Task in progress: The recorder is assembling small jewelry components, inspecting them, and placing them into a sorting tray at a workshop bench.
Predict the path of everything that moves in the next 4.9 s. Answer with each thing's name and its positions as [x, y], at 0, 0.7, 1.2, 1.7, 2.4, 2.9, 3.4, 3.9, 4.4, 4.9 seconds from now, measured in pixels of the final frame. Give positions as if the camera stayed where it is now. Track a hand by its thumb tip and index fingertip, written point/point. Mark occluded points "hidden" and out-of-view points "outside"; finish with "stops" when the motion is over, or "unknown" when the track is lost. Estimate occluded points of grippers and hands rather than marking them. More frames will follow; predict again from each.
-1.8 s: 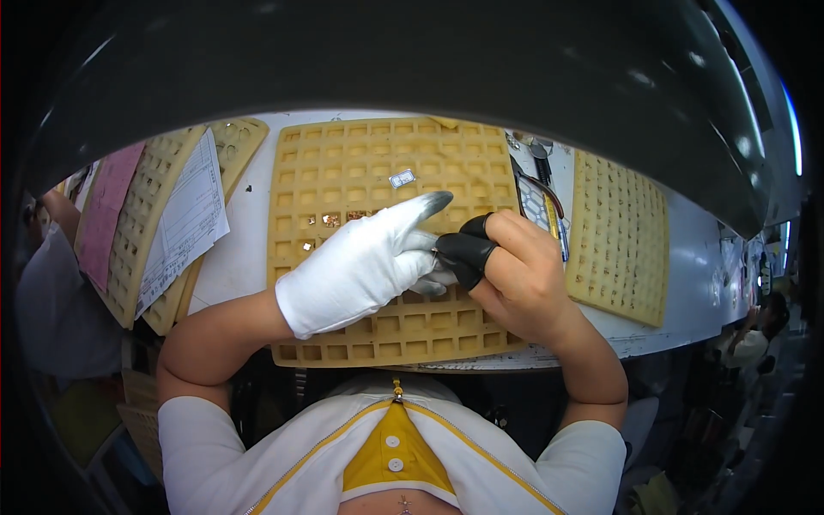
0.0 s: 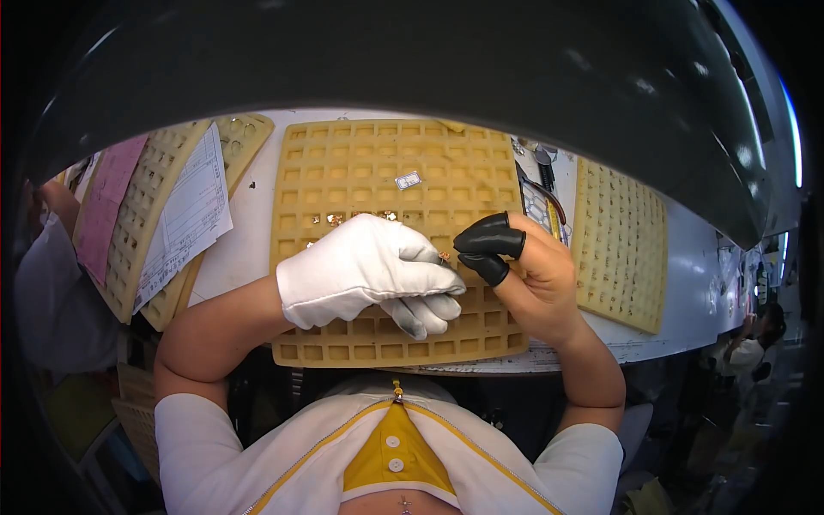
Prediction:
left hand: [453, 273]/[451, 290] [455, 271]/[453, 281] [453, 259]/[451, 272] [450, 259]/[453, 277] [451, 269]/[454, 278] [454, 262]/[460, 270] [451, 266]/[459, 278] [455, 262]/[459, 276] [445, 267]/[445, 289] [420, 252]/[421, 253]
right hand: [475, 262]/[464, 243] [481, 268]/[467, 242] [486, 265]/[466, 237] [480, 276]/[464, 246] [482, 273]/[463, 241] [471, 263]/[468, 242] [462, 268]/[455, 246] [467, 263]/[455, 243] [473, 288]/[490, 281] [617, 199]/[624, 197]

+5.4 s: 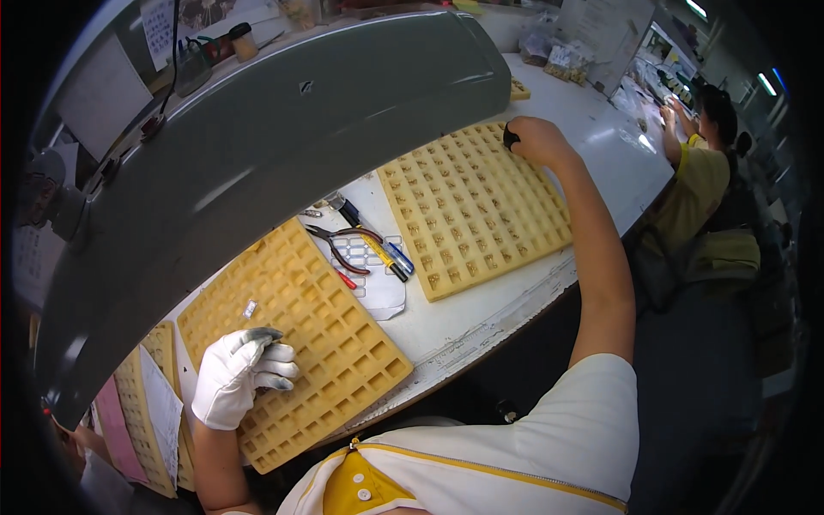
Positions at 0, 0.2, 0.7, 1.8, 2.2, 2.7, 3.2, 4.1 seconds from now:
small rose-gold jewelry piece: hidden hidden hidden hidden hidden [260, 342] [283, 348] [296, 327]
left hand: [255, 341]/[272, 337] [256, 339]/[274, 336] [241, 337]/[263, 330] [172, 298]/[189, 275] [167, 298]/[183, 275] [204, 300]/[226, 281] [244, 313]/[290, 311] [272, 357]/[304, 340]
right hand: [515, 144]/[516, 138] [515, 145]/[516, 138] [523, 144]/[522, 139] [264, 364]/[260, 363] [272, 369]/[266, 366] [277, 333]/[266, 329] [318, 307]/[299, 303] [303, 324]/[294, 322]

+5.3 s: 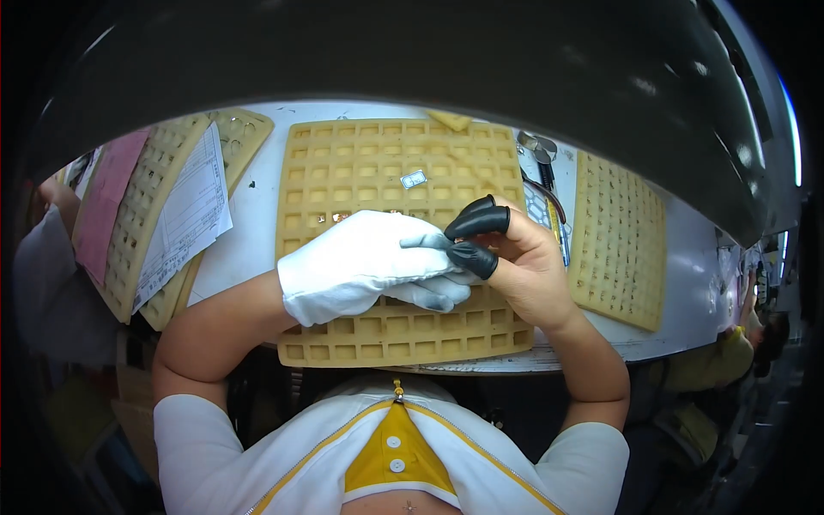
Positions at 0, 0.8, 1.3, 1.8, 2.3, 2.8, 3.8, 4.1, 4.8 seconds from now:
small rose-gold jewelry piece: hidden [427, 244] [457, 238] [447, 242] [449, 244] [448, 246] hidden hidden hidden
left hand: [452, 252]/[463, 259] [425, 188]/[463, 199] [449, 249]/[465, 252] [447, 251]/[455, 264] [450, 252]/[453, 254] [448, 258]/[454, 260] [423, 234]/[430, 234] [414, 228]/[421, 228] [407, 185]/[434, 206]
right hand: [461, 258]/[453, 233] [471, 268]/[481, 269] [477, 253]/[471, 236] [480, 249]/[469, 232] [486, 242]/[476, 227] [472, 262]/[462, 243] [667, 229]/[669, 226] [662, 234]/[664, 227] [664, 239]/[665, 232]

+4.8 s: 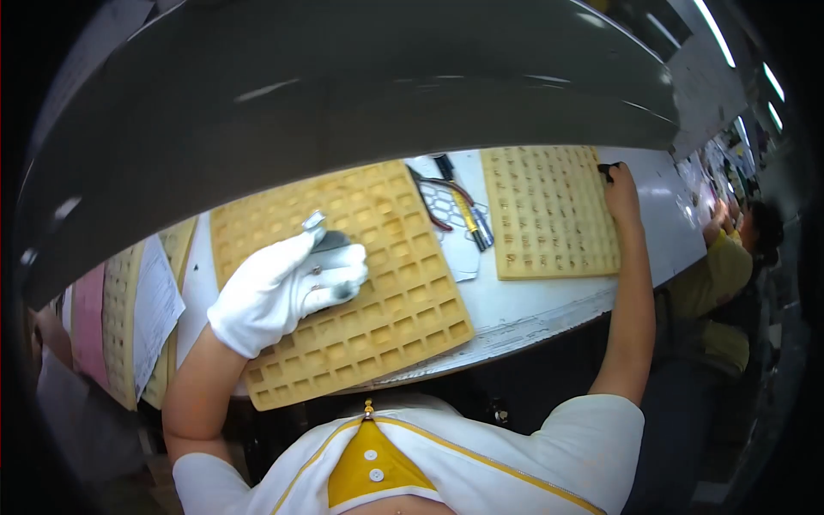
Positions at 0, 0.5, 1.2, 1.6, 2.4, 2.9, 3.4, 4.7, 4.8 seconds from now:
small rose-gold jewelry piece: [315, 270] [328, 267] [337, 285] [335, 286] [352, 275] [353, 274] stops
left hand: [305, 229]/[340, 237] [284, 204]/[351, 228] [291, 208]/[360, 228] [286, 203]/[360, 219] [351, 282]/[365, 284] [353, 281]/[368, 294] [347, 280]/[360, 279] [353, 286]/[365, 289] [352, 281]/[366, 283]
right hand: [613, 181]/[611, 174] [428, 225]/[419, 217] [378, 275]/[373, 260] [382, 289]/[351, 276] [385, 270]/[353, 240] [390, 307]/[370, 288] [384, 275]/[367, 242] [390, 278]/[376, 272] [381, 277]/[359, 258]

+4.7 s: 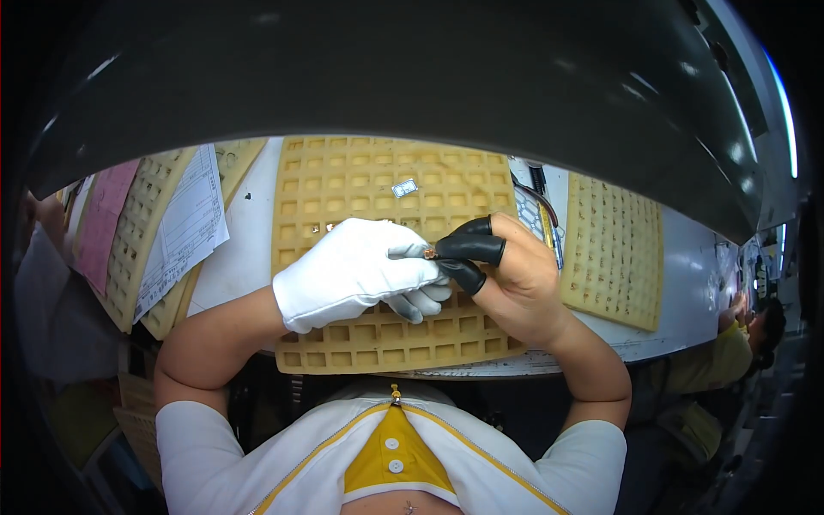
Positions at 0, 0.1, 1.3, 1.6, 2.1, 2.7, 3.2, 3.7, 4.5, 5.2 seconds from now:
small rose-gold jewelry piece: [430, 252] [434, 250] [413, 266] hidden hidden hidden hidden hidden hidden hidden
small rose-gold jewelry piece: hidden hidden hidden hidden hidden hidden hidden [394, 272] [434, 225] [428, 249]
left hand: [433, 269]/[439, 275] [436, 264]/[443, 269] [421, 278]/[420, 292] [433, 291]/[432, 288] [422, 254]/[423, 257] [420, 247]/[419, 249] [425, 199]/[434, 205] [365, 132]/[396, 133] [414, 242]/[434, 228] [434, 257]/[452, 252]
right hand: [467, 271]/[460, 262] [462, 267]/[451, 243] [459, 281]/[466, 277] [498, 276]/[516, 265] [646, 233]/[651, 227] [643, 235]/[642, 228] [654, 237]/[650, 227] [441, 282]/[446, 276] [463, 243]/[459, 231] [473, 271]/[471, 257]

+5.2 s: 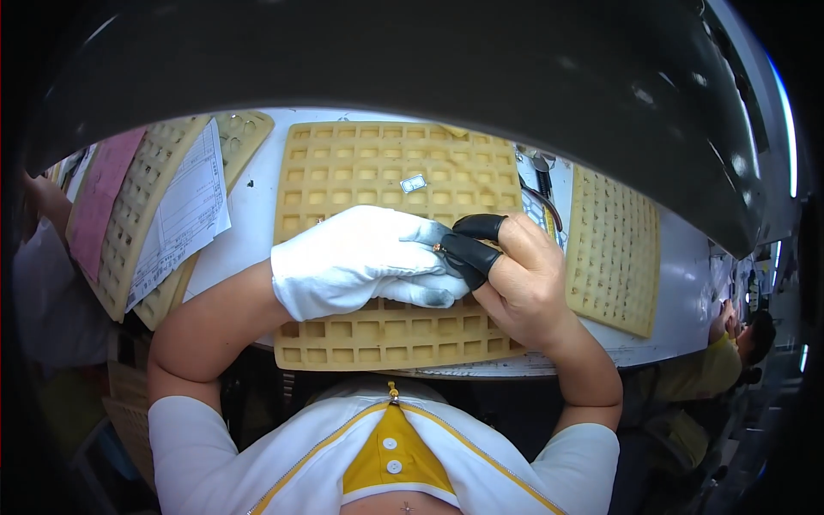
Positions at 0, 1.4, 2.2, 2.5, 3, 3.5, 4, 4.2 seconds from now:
left hand: [447, 256]/[461, 252] [443, 260]/[449, 226] [437, 275]/[449, 258] [449, 266]/[449, 265] [450, 260]/[457, 262] [455, 265]/[460, 278] [451, 258]/[459, 274] [450, 255]/[457, 269]
right hand: [480, 272]/[480, 258] [475, 274]/[474, 260] [468, 267]/[468, 247] [464, 274]/[461, 251] [465, 270]/[459, 238] [461, 268]/[447, 247] [465, 271]/[449, 248] [466, 273]/[450, 246]

